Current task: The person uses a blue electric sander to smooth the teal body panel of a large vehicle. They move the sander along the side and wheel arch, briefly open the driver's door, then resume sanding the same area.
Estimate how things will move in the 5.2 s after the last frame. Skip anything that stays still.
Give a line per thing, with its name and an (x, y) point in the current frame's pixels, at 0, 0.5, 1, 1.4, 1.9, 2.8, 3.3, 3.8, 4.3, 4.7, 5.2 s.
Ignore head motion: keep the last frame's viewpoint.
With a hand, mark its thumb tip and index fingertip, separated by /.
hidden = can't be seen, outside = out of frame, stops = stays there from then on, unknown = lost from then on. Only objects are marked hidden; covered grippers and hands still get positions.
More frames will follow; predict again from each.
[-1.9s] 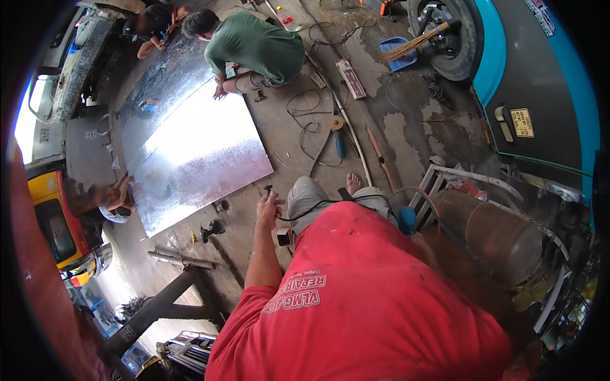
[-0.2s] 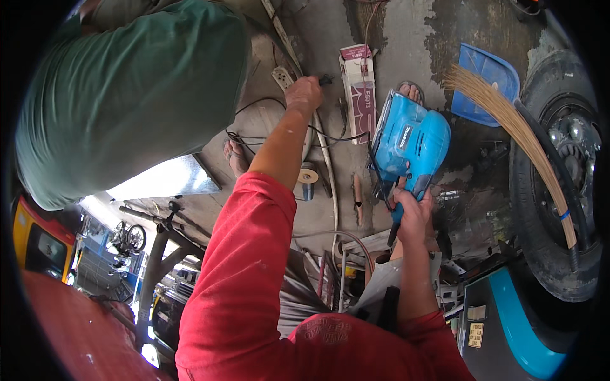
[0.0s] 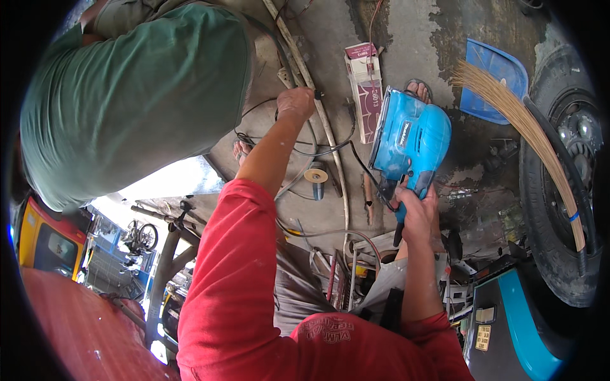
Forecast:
blue electric sander: (412, 141) (406, 137) (410, 132) (410, 128) (342, 164) (239, 219) (256, 261) outside hidden hidden hidden
black power cord with plug: (319, 152) (319, 132) (319, 137) (322, 139) (386, 198) (337, 213) (410, 226) (363, 280) (311, 327) outside hidden
left hand: (302, 100)/(302, 98) (288, 96)/(284, 102) (295, 88)/(289, 93) (296, 84)/(293, 88) (338, 202)/(334, 183) (246, 232)/(245, 223) (259, 281)/(258, 257) outside unknown
right hand: (399, 189)/(405, 179) (394, 183)/(401, 172) (394, 180)/(404, 168) (394, 183)/(402, 174) (333, 224)/(354, 192) (356, 241)/(367, 221) (420, 255)/(429, 240) (376, 317)/(395, 296) (328, 341)/(334, 338) outside/(477, 373) outside/(508, 370)

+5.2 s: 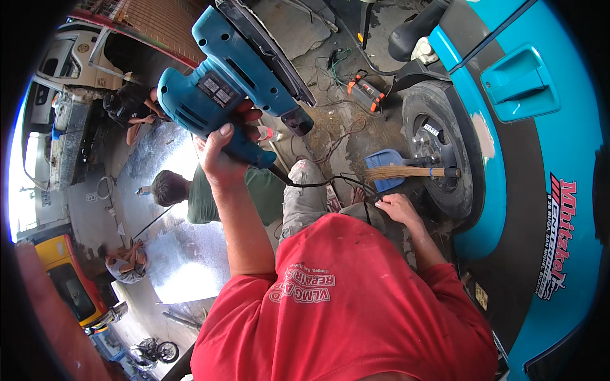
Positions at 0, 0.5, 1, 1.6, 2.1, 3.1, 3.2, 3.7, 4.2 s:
blue electric sander: (232, 86) (256, 26) (262, 118) (271, 117) (243, 141) (247, 126) (244, 113) (241, 59) (257, 15)
black power cord with plug: (335, 178) (345, 156) (316, 154) (331, 168) (339, 202) (335, 207) (332, 201) (327, 160) (318, 96)
left hand: (223, 129)/(228, 93) (241, 53)/(257, 36) (260, 127)/(256, 122) (270, 132)/(264, 122) (240, 170)/(233, 147) (241, 158)/(243, 134) (235, 146)/(241, 124) (223, 91)/(236, 72) (235, 48)/(260, 32)
right hand: (378, 204)/(387, 206) (380, 189)/(383, 192) (353, 155)/(355, 153) (367, 180)/(370, 175) (392, 197)/(392, 192) (384, 202)/(384, 197) (380, 201)/(381, 197) (358, 181)/(363, 182) (399, 141)/(400, 126)

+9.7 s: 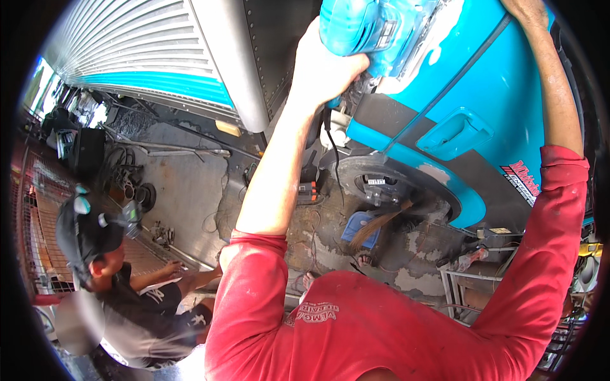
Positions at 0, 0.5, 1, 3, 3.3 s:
blue electric sander: (379, 30) (365, 80) (382, 42) (364, 139) (343, 192)
black power cord with plug: (336, 162) (336, 163) (335, 164) (330, 216) (322, 255)
left hand: (364, 65)/(349, 33) (348, 113)/(335, 81) (359, 78)/(346, 48) (354, 165)/(339, 136) (336, 220)/(323, 203)

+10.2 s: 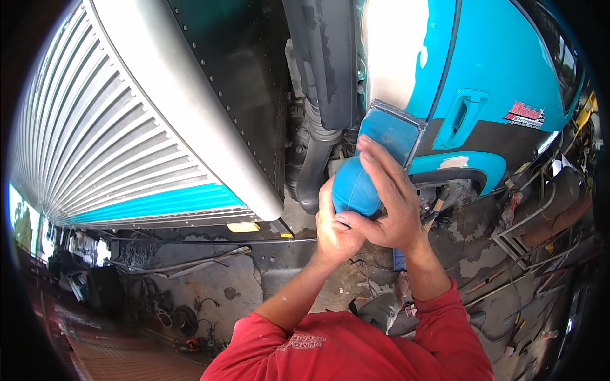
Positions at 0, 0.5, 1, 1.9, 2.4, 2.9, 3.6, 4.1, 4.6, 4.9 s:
blue electric sander: (377, 154) (372, 110) (377, 98) (380, 81) (379, 62) (399, 42) (377, 59) (384, 75) (379, 62) (378, 86)
left hand: (374, 212)/(340, 172) (370, 167)/(345, 135) (390, 154)/(353, 120) (395, 139)/(357, 102) (405, 122)/(357, 80) (427, 104)/(382, 40) (407, 128)/(359, 70) (406, 143)/(363, 95) (405, 128)/(359, 76) (396, 148)/(358, 102)
right hand: (347, 211)/(360, 155) (343, 154)/(343, 113) (359, 127)/(349, 100) (365, 101)/(353, 76) (369, 65)/(354, 46) (421, 11)/outside (390, 60)/(372, 39) (376, 89)/(365, 67) (377, 66)/(362, 47) (367, 101)/(357, 80)

